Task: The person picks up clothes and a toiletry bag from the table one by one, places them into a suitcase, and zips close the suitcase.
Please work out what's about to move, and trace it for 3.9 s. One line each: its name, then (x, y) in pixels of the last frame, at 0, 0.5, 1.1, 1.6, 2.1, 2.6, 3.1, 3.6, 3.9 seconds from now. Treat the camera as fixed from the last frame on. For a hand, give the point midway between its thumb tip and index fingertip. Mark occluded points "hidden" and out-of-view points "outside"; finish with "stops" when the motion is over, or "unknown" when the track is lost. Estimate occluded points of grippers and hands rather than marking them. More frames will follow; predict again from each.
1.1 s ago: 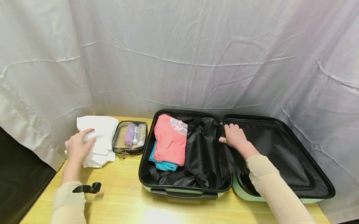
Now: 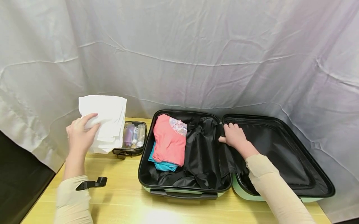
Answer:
folded white shirt: (104, 123) (115, 118) (129, 115) (142, 116) (154, 116) (165, 119) (171, 123) (174, 129) (175, 132)
left hand: (99, 119) (110, 113) (124, 110) (137, 110) (149, 108) (161, 111) (167, 114) (171, 118) (172, 120)

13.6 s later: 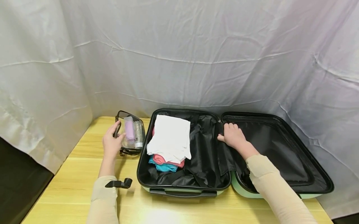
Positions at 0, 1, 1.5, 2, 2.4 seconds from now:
clear toiletry bag with black trim: (130, 133) (126, 125) (128, 120) (134, 116) (141, 115)
left hand: (123, 127) (118, 119) (120, 115) (126, 110) (134, 108)

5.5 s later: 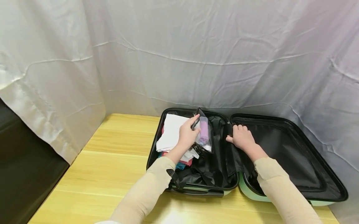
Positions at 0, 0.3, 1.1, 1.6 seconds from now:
clear toiletry bag with black trim: hidden (201, 135) (205, 140) (207, 142)

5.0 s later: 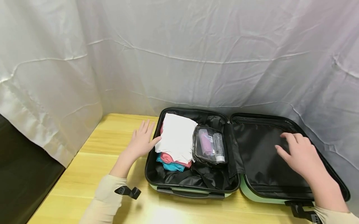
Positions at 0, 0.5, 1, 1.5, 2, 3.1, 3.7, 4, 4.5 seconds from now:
mint green suitcase lid with black lining: (285, 157) (285, 157) (285, 157) (285, 157) (285, 158) (288, 154) (292, 147) (294, 142) (290, 133)
right hand: (280, 142) (298, 157) (306, 172) (323, 185) (331, 197) (343, 189) unknown

